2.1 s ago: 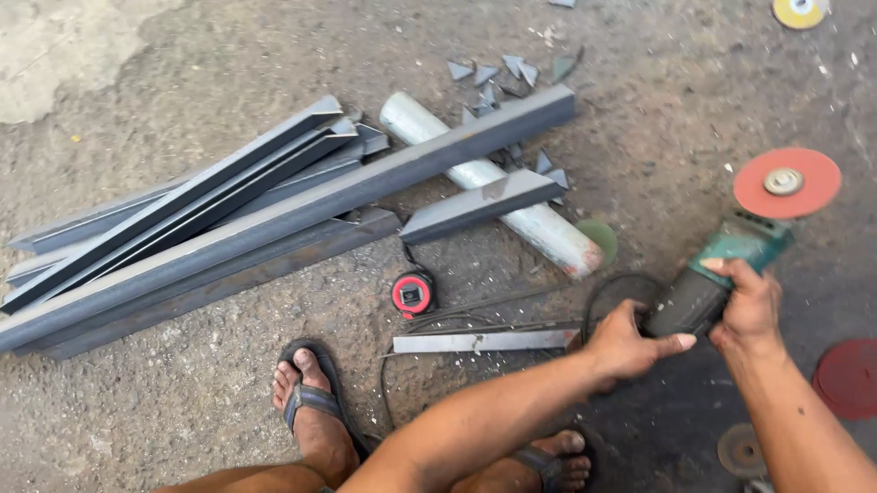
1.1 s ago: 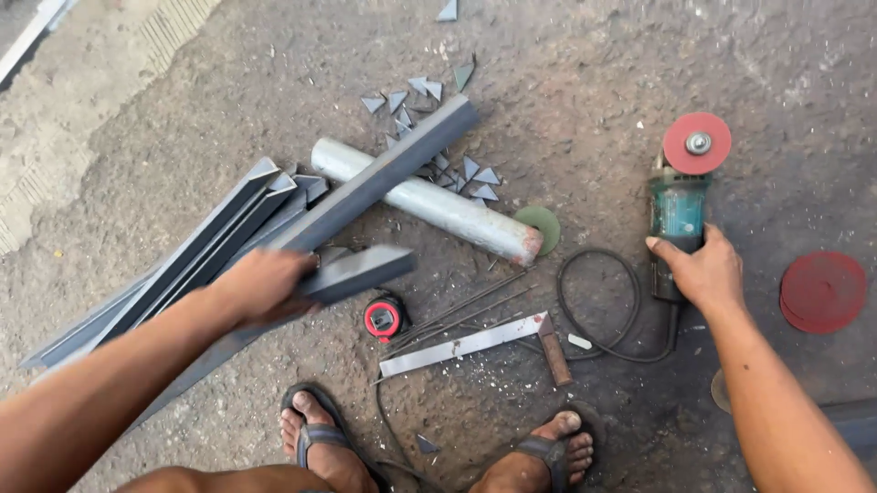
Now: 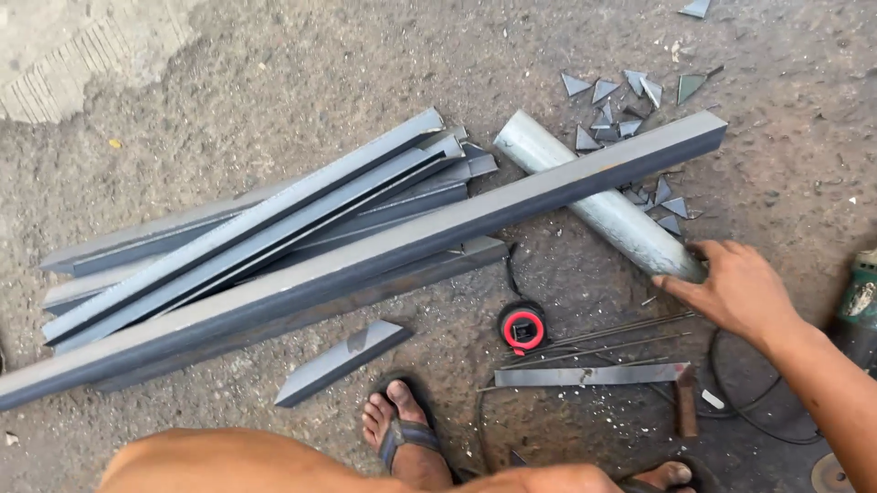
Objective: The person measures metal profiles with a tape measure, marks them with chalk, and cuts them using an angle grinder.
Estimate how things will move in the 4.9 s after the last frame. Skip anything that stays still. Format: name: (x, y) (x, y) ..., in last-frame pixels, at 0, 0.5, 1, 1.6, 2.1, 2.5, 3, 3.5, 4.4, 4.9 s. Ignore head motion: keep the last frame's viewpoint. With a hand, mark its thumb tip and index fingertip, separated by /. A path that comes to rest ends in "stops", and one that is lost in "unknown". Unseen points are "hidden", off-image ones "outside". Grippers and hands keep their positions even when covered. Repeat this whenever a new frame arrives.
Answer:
galvanized metal pipe: (600, 203) (581, 225) (574, 243) (560, 224) stops
long grey angle iron bar: (370, 256) (370, 256) (370, 256) (381, 235) (384, 243) (389, 238) (386, 229) (386, 230) (437, 269) (465, 245)
bunch of triangular metal offcuts: (660, 205) (660, 205) (660, 205) (660, 205) (660, 205) (660, 205) (660, 205) (606, 189) (584, 152) (584, 152)
right hand: (664, 283)/(700, 247) (586, 322)/(631, 305) (599, 316)/(627, 286) (667, 227)/(708, 199) (683, 165)/(678, 195) (665, 226)/(686, 218) (669, 205)/(688, 184) (608, 194)/(612, 173) (805, 320)/(799, 279) (722, 371)/(712, 349)

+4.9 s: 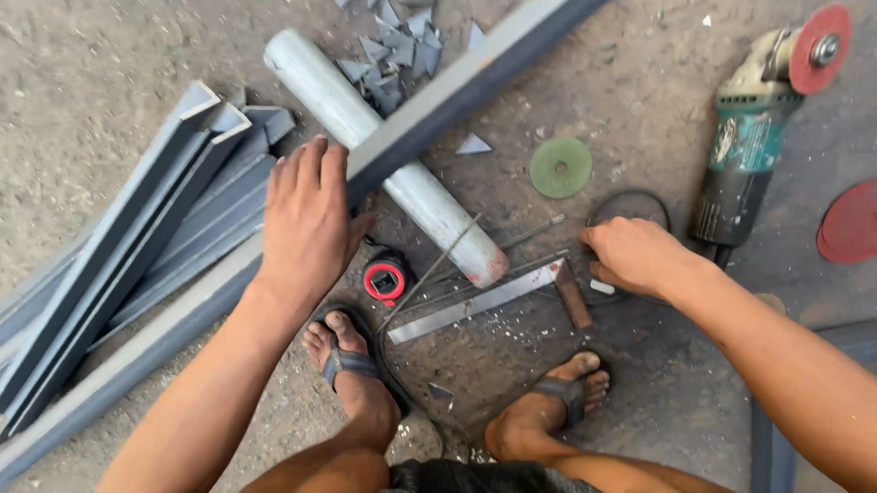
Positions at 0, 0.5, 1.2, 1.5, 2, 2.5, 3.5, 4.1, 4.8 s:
galvanized metal pipe: (388, 162) (388, 162) (388, 162) (388, 154) (377, 161) (379, 171) (370, 165) stops
long grey angle iron bar: (295, 222) (291, 229) (280, 241) (286, 232) (311, 220) (334, 205) stops
red and black tape measure: (386, 278) (386, 277) (377, 280) (377, 280) (377, 280) (381, 284) (382, 312) (286, 276) (308, 282)
left hand: (376, 221)/(344, 163) (394, 320)/(381, 293) (305, 280)/(261, 238) (271, 280)/(240, 239) (300, 271)/(271, 226) (372, 311)/(366, 260) (382, 355)/(388, 299) (292, 236)/(295, 241) (300, 249)/(293, 248)
right hand: (598, 267)/(591, 244) (601, 308)/(605, 286) (474, 236)/(494, 207) (458, 286)/(485, 233) (430, 296)/(465, 250) (436, 275)/(464, 234) (407, 304)/(419, 284) outside outside

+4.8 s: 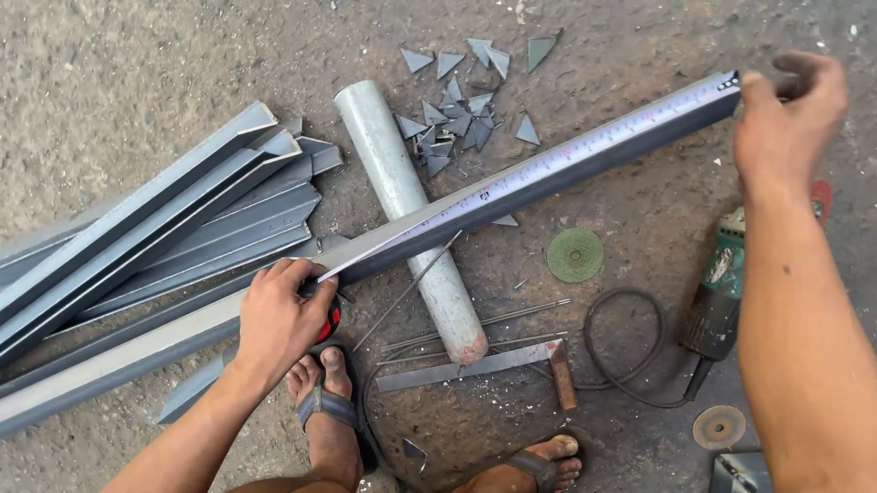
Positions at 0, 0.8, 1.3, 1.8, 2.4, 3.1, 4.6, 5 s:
red and black tape measure: (321, 315) (325, 313) (325, 310) (326, 309) (328, 310) (329, 305) (387, 419) (401, 405)
small white chalk piece: hidden (566, 199) (545, 197) (540, 196) (538, 195) hidden hidden hidden
steel try square with brown handle: (480, 366) (480, 366) (480, 366) (480, 366) (480, 366) (480, 366) (480, 366) (505, 375)
left hand: (331, 284)/(321, 281) (331, 284)/(325, 280) (332, 283)/(324, 281) (333, 283)/(324, 280) (334, 286)/(325, 280) (333, 289)/(324, 281) (404, 419)/(439, 331) (412, 401)/(437, 295)
right hand: (745, 85)/(769, 65) (558, 201)/(564, 184) (546, 197)/(549, 187) (542, 196)/(545, 188) (541, 195)/(543, 187) (536, 244)/(551, 240) (541, 289)/(535, 298) (459, 368)/(462, 358)

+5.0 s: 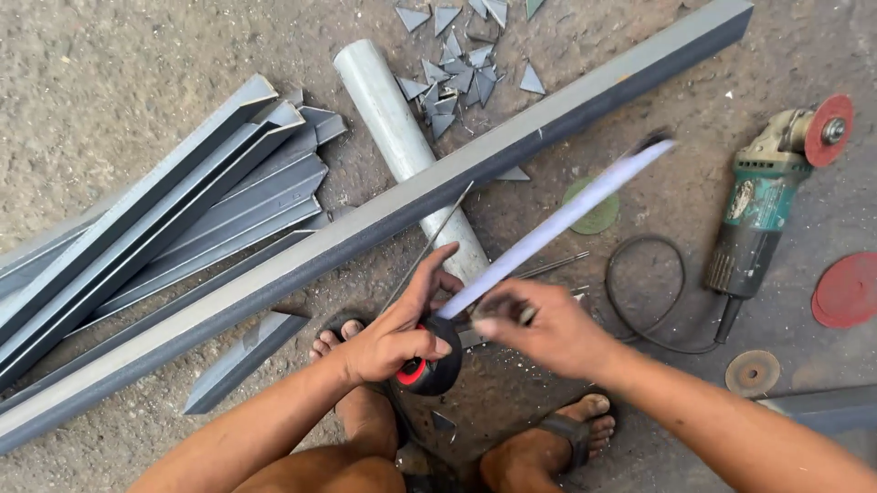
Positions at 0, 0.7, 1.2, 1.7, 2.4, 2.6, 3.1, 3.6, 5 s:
long grey angle iron bar: (377, 222) (377, 222) (377, 222) (403, 207) (413, 208) (414, 210) (415, 216) (398, 211) (398, 211)
red and black tape measure: (429, 357) (373, 318) (365, 292) stops
small white chalk piece: hidden hidden (752, 224) hidden hidden hidden (583, 164) (595, 163) (480, 261)
steel try square with brown handle: (529, 332) (575, 348) (651, 81) (565, 46) (507, 39) (521, 44) (524, 39) (516, 28) (521, 46)
left hand: (441, 350)/(456, 247) (390, 320)/(401, 270) (469, 304)/(441, 294) (587, 122)/(570, 118) (547, 129)/(544, 122) (553, 119)/(546, 114) (546, 123)/(527, 127) (600, 204)/(591, 191) (469, 268)/(465, 264)
right hand: (485, 316)/(487, 307) (655, 360)/(661, 356) (700, 210)/(723, 200) (638, 189)/(669, 148) (596, 125)/(603, 138) (586, 134)/(595, 140) (584, 136)/(592, 138) (600, 125)/(599, 143) (598, 124)/(598, 138)

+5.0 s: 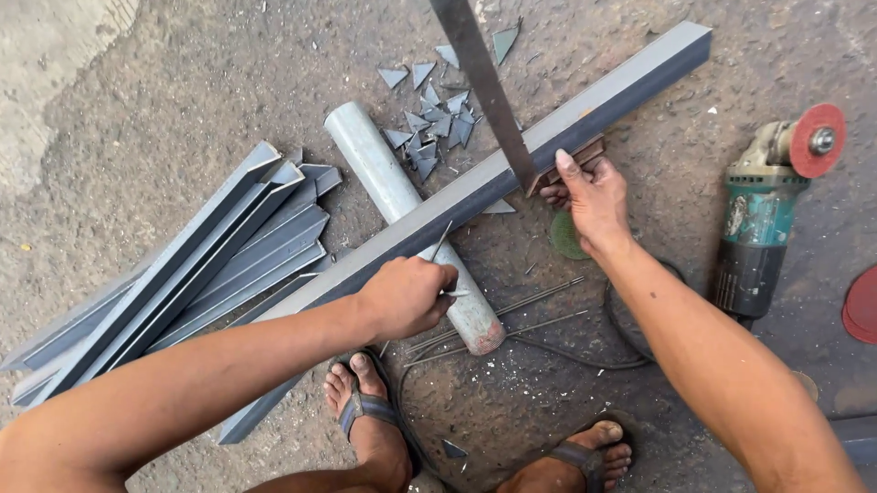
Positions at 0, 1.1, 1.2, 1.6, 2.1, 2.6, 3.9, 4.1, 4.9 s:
small white chalk piece: (456, 293) (445, 285) (446, 284) (441, 286) (438, 284) (467, 239) (494, 180) (502, 174) (507, 173)
left hand: (445, 300)/(443, 296) (437, 288)/(438, 283) (438, 287)/(439, 283) (434, 290)/(435, 286) (430, 289)/(432, 285) (462, 244)/(463, 240) (497, 189)/(490, 184) (503, 182)/(493, 177) (509, 181)/(501, 177)

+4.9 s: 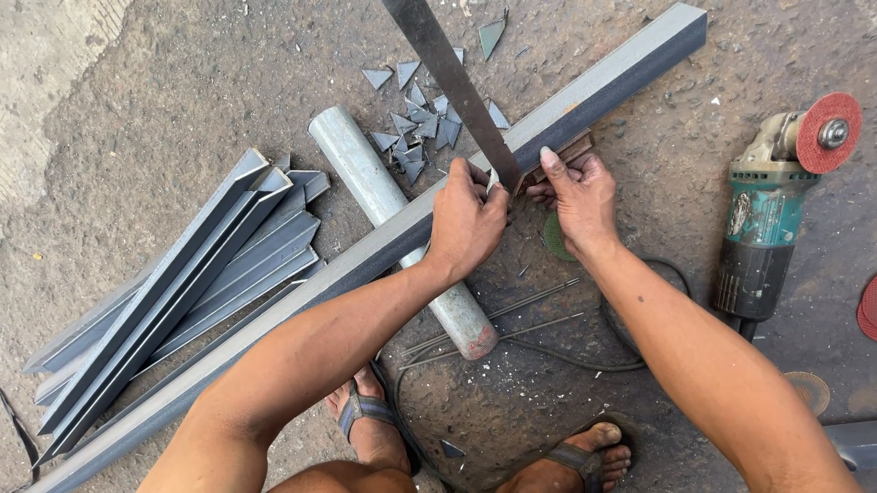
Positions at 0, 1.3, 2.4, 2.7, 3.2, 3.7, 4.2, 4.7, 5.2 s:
small white chalk piece: (492, 179) hidden (500, 188) (503, 189) (504, 190) (504, 191) (503, 191) (493, 176) (417, 152)
steel try square with brown handle: (455, 85) (451, 81) (448, 81) (449, 80) (440, 76) (435, 74) (434, 73) (435, 72) (463, 88)
left hand: (493, 188)/(486, 183) (499, 212)/(508, 202) (507, 210)/(504, 201) (504, 213)/(502, 204) (506, 214)/(504, 205) (505, 213)/(506, 205) (501, 213)/(500, 208) (491, 197)/(490, 193) (414, 161)/(411, 135)
right hand: (546, 147)/(558, 158) (547, 151)/(558, 162) (547, 151)/(558, 161) (547, 151)/(557, 160) (548, 151)/(558, 161) (548, 152)/(556, 161) (548, 151)/(556, 160) (547, 153)/(554, 160) (571, 154)/(575, 161)

